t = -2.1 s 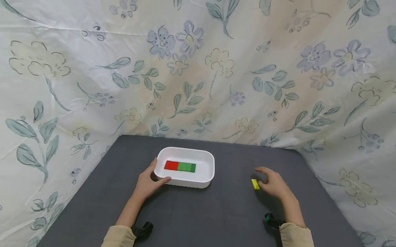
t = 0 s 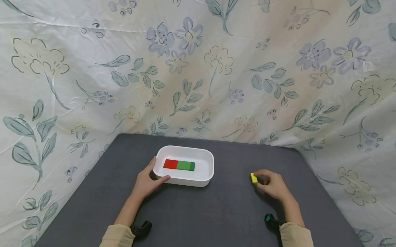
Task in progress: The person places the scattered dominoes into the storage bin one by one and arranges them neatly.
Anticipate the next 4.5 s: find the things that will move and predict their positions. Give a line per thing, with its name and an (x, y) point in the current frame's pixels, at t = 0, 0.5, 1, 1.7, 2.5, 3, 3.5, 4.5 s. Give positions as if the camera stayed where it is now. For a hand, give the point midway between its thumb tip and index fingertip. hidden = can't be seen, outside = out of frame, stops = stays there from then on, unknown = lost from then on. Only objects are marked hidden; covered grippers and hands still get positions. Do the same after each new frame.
yellow domino: (254, 178) (255, 165) (246, 163) (221, 159) (200, 157) (197, 161) (197, 164) (197, 164)
right hand: (257, 180) (257, 168) (249, 166) (223, 161) (201, 160) (198, 162) (199, 165) (198, 166)

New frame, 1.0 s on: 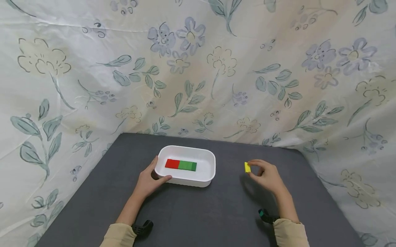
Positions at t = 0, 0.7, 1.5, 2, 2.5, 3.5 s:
yellow domino: (247, 167) (222, 162) (200, 160) (197, 163) (198, 166) (197, 166)
right hand: (250, 170) (224, 164) (201, 162) (199, 165) (200, 167) (199, 168)

